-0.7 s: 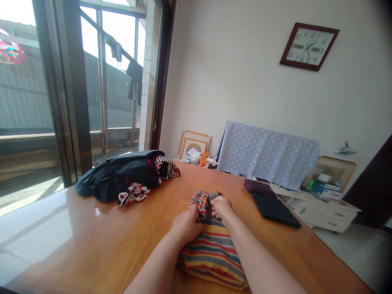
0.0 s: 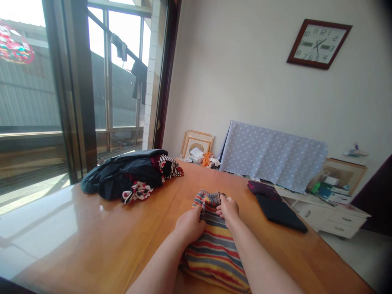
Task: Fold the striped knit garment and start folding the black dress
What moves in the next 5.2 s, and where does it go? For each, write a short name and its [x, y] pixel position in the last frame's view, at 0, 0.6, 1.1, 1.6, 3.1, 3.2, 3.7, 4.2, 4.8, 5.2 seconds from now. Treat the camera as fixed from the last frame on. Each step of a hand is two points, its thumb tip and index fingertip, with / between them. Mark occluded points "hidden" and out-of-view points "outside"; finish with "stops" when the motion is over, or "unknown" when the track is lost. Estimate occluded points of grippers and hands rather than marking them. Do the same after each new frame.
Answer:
multicolored striped knit garment: [213, 242] [213, 242] [213, 241] [213, 242] [215, 236] [216, 236] [224, 240] stops
left hand: [201, 223]/[203, 216] [199, 218]/[201, 203] [199, 222]/[205, 215] [200, 223]/[203, 216] [203, 217]/[204, 215] [204, 213]/[203, 213] [215, 238]/[211, 225] [191, 256]/[204, 254] [213, 231]/[212, 238] [229, 254]/[227, 239]
right hand: [220, 195]/[219, 202] [209, 199]/[206, 193] [208, 199]/[205, 197] [203, 205]/[203, 197] [219, 251]/[219, 259] [220, 248]/[221, 257] [222, 248]/[221, 255] [223, 255]/[225, 265] [227, 249]/[228, 254] [234, 245]/[235, 250]

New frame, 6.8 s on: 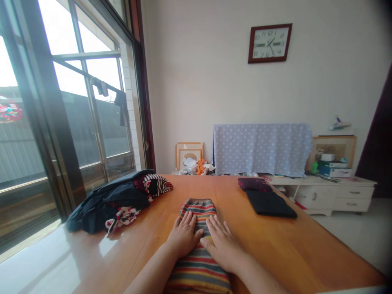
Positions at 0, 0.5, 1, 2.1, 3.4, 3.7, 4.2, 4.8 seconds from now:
right hand: [203, 240]/[207, 220] [204, 243]/[209, 223] [204, 241]/[214, 223] [199, 210]/[198, 205] [187, 199]/[188, 201] [186, 199]/[189, 203] [186, 202]/[185, 204] [181, 212]/[182, 206]

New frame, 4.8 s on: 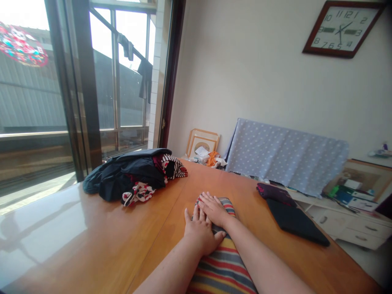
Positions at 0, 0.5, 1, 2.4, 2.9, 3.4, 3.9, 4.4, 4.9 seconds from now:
right hand: [201, 203]/[199, 197] [220, 207]/[219, 203] [232, 221]/[231, 211] [241, 249]/[243, 251] [242, 260]/[240, 258] [253, 265]/[248, 261] [250, 265]/[244, 259] [262, 283]/[256, 272] outside

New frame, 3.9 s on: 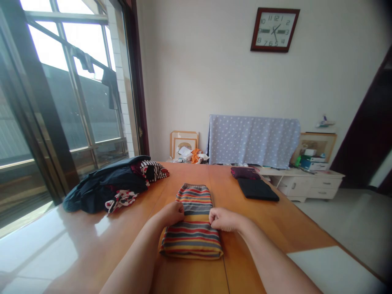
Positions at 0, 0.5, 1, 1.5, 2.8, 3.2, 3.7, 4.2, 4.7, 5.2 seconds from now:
left hand: [181, 219]/[182, 218] [179, 225]/[181, 221] [164, 243]/[179, 231] [166, 237]/[178, 226] [182, 205]/[187, 208] [184, 197]/[190, 204] [186, 195]/[188, 201] [182, 204]/[175, 217] [176, 232]/[174, 231] [173, 233]/[172, 229]
right hand: [216, 228]/[212, 226] [222, 236]/[218, 231] [223, 259]/[212, 248] [219, 238]/[212, 236] [217, 199]/[218, 204] [214, 196]/[212, 202] [213, 197]/[214, 202] [220, 205]/[224, 208] [226, 235]/[227, 234] [232, 235]/[231, 233]

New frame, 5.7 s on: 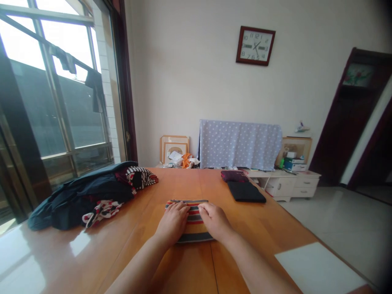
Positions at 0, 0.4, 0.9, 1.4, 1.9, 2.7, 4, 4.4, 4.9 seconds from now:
left hand: [189, 213]/[192, 211] [189, 216]/[190, 205] [177, 206]/[176, 198] [173, 213]/[176, 201] [179, 209]/[179, 206] [191, 208]/[196, 201] [189, 215]/[191, 205] stops
right hand: [201, 208]/[197, 210] [192, 214]/[192, 203] [197, 210]/[196, 201] [200, 215]/[194, 212] [204, 209]/[200, 206] [203, 199]/[202, 205] [189, 213]/[192, 204] stops

